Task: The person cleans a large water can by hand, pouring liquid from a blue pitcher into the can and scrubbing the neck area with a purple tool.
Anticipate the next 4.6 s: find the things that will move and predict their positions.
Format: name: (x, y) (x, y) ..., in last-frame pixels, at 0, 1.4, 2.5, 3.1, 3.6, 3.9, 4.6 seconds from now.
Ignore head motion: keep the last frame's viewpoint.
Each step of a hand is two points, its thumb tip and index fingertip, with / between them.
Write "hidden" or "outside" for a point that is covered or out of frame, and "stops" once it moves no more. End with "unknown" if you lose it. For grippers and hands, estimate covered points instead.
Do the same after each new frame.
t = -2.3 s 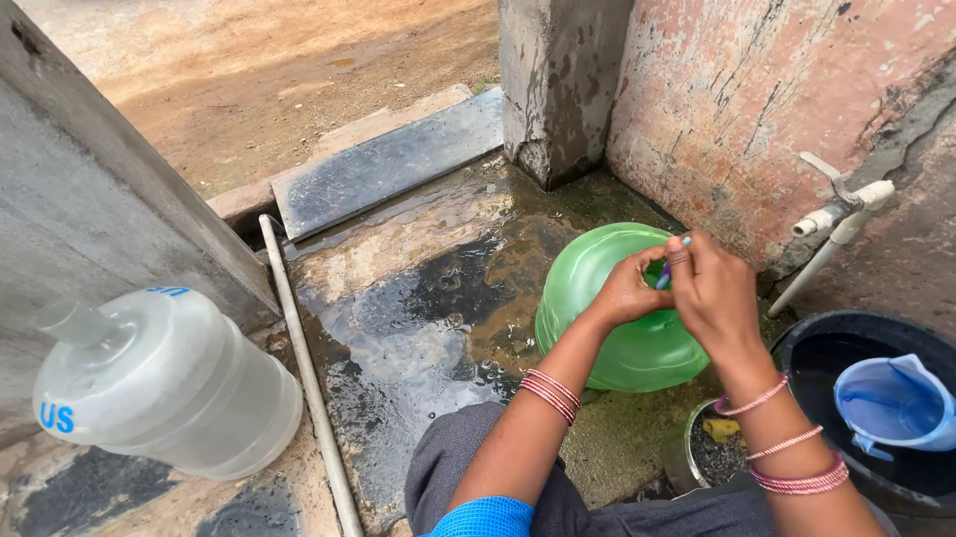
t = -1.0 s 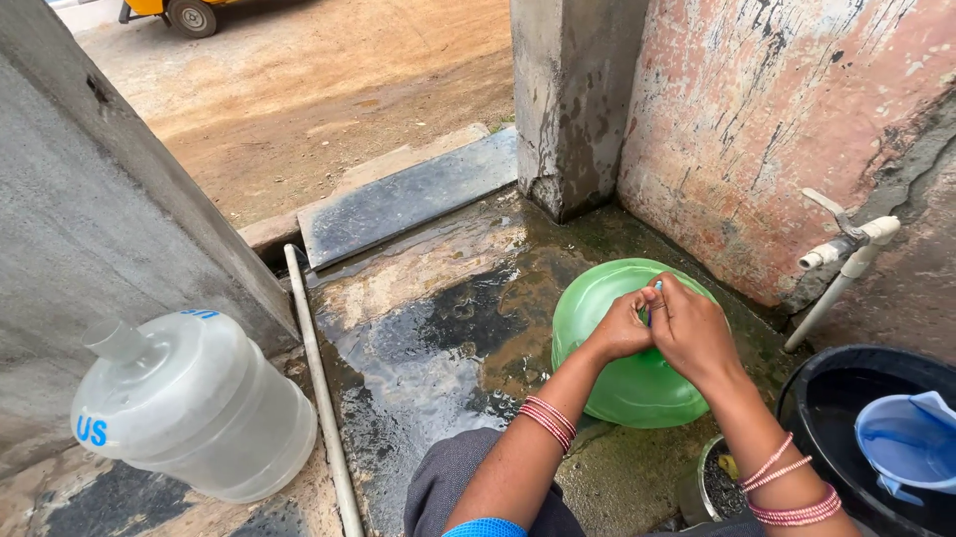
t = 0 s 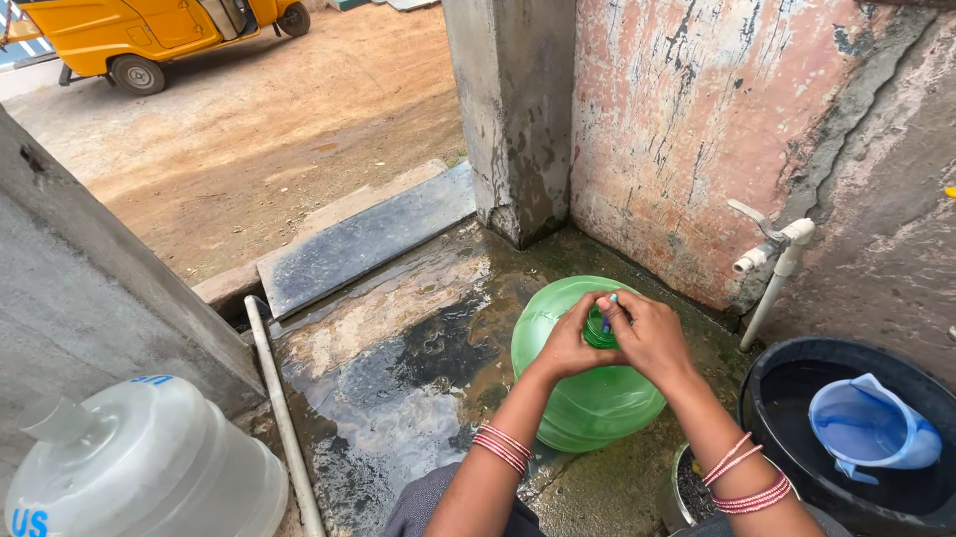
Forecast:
green water can: (592, 362) (603, 369) (612, 361) (604, 365) (608, 372) stops
purple toothbrush: (608, 318) (631, 320) (608, 324) (633, 317) (638, 321) (633, 333) (653, 331)
left hand: (626, 358)/(606, 294) (632, 364)/(623, 318) (632, 352)/(610, 303) (637, 363)/(627, 309) (639, 378)/(630, 318) (640, 376)/(635, 319) (642, 384)/(641, 326)
right hand: (605, 302)/(610, 304) (636, 291)/(637, 299) (604, 316)/(611, 312) (639, 285)/(634, 297) (644, 295)/(640, 300) (643, 310)/(636, 307) (663, 304)/(658, 309)

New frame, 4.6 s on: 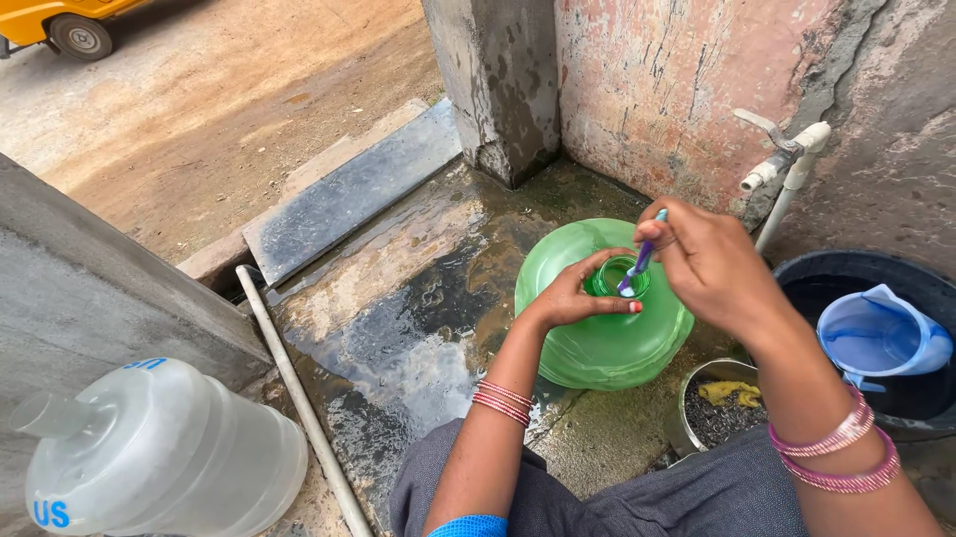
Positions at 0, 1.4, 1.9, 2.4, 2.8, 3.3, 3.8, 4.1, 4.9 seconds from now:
purple toothbrush: (642, 258) (638, 263) (647, 264) (611, 268) (603, 273) (605, 272) (613, 263) (603, 271) (629, 271)
left hand: (634, 312)/(631, 251) (620, 312)/(625, 256) (617, 311)/(622, 255) (616, 300)/(603, 246) (615, 312)/(613, 252) (607, 313)/(614, 252) (609, 317)/(617, 247) (607, 320)/(621, 262) (607, 318)/(621, 262)
right hand: (651, 227)/(647, 233) (645, 245)/(644, 242) (649, 255)/(646, 247) (605, 257)/(608, 256) (593, 256)/(597, 251) (600, 254)/(601, 251) (610, 247)/(612, 249) (605, 265)/(610, 263) (635, 263)/(634, 255)

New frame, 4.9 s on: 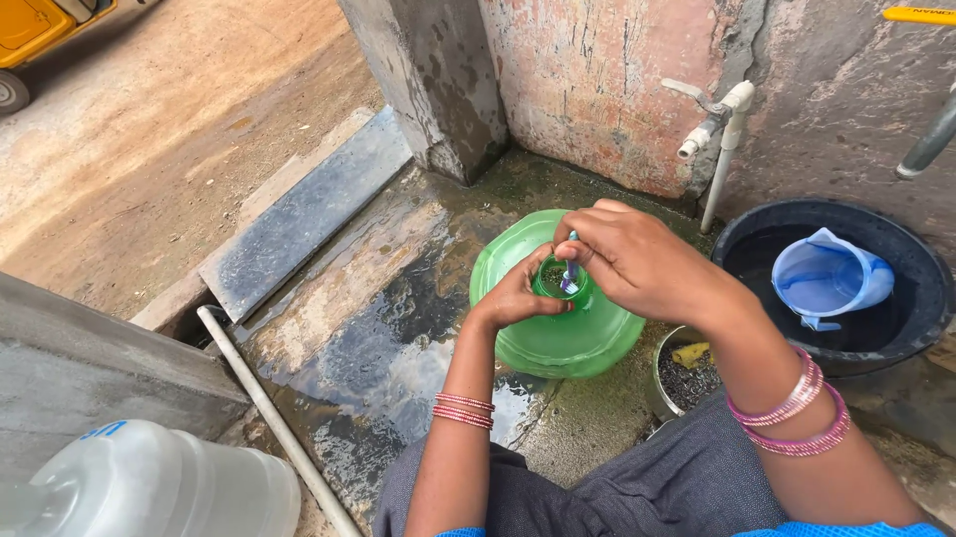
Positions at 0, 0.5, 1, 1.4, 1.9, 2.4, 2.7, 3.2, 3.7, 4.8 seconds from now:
purple toothbrush: (571, 267) (568, 271) (562, 265) (558, 260) (559, 269) (564, 271) (574, 264) (577, 258) (562, 269) (549, 262)
left hand: (566, 311)/(573, 253) (565, 314)/(573, 252) (587, 287)/(562, 242) (580, 313)/(564, 234) (582, 306)/(571, 239) (585, 308)/(578, 251) (586, 313)/(579, 253) (585, 311)/(581, 250) (583, 309)/(581, 251) (581, 310)/(564, 235)
right hand: (574, 258)/(574, 249) (560, 266)/(567, 260) (551, 247)/(560, 248) (547, 247)/(558, 249) (543, 248)/(557, 249) (554, 255)/(556, 249) (575, 247)/(583, 246) (575, 239)/(581, 240) (551, 259)/(553, 250) (539, 247)/(547, 248)

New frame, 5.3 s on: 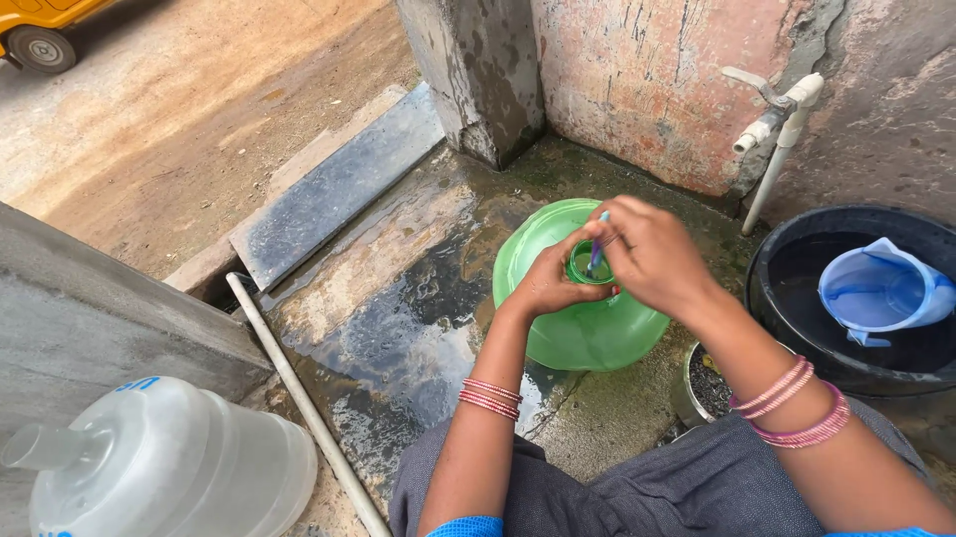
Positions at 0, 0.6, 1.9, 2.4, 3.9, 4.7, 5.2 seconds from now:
green water can: (581, 286) (580, 286) (574, 285) (575, 285) (594, 293) (567, 301) (565, 296)
purple toothbrush: (597, 246) (588, 255) (588, 252) (590, 253) (616, 243) (618, 245) (597, 255)
left hand: (610, 295)/(604, 236) (609, 290)/(603, 230) (609, 287)/(591, 226) (610, 288)/(601, 225) (635, 294)/(612, 218) (616, 300)/(607, 232) (603, 295)/(584, 231)
right hand: (600, 228)/(598, 228) (577, 237)/(580, 235) (584, 226)/(584, 232) (579, 226)/(592, 235) (608, 219)/(615, 228) (621, 219)/(618, 223) (590, 236)/(599, 237)

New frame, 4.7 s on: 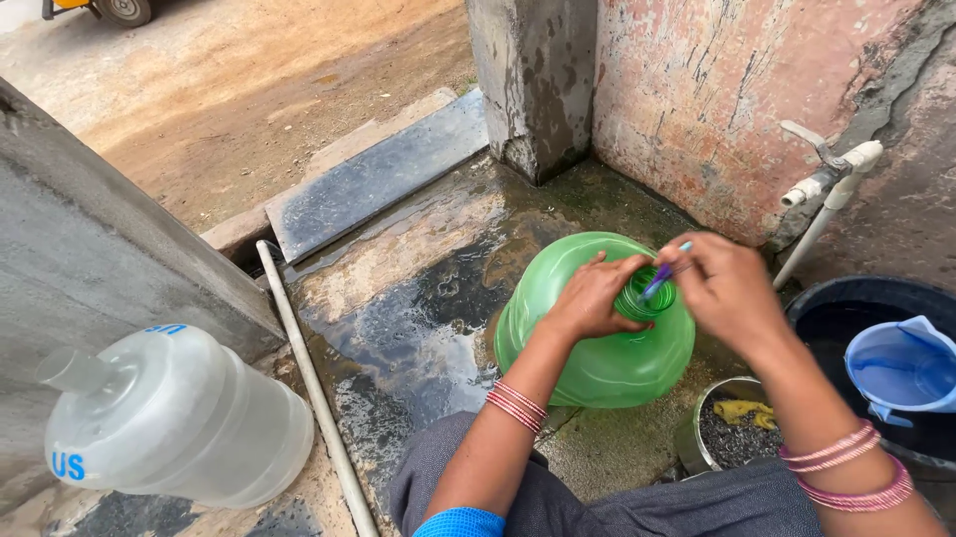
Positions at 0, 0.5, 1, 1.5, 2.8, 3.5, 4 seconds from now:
green water can: (597, 321) (595, 316) (602, 319) (603, 321) (607, 316) (610, 313) (618, 321)
purple toothbrush: (663, 273) (639, 280) stops
left hand: (646, 328)/(649, 260) (633, 321)/(624, 256) (624, 329)/(622, 264) (626, 339)/(632, 270) (626, 336)/(644, 271) (663, 312)/(637, 260) (633, 333)/(655, 259)
right hand: (672, 248)/(666, 252) (636, 260)/(643, 263) (641, 255)/(640, 266) (641, 256)/(641, 267) (643, 268)/(647, 269) (644, 268)/(648, 268) (648, 260)/(648, 268)

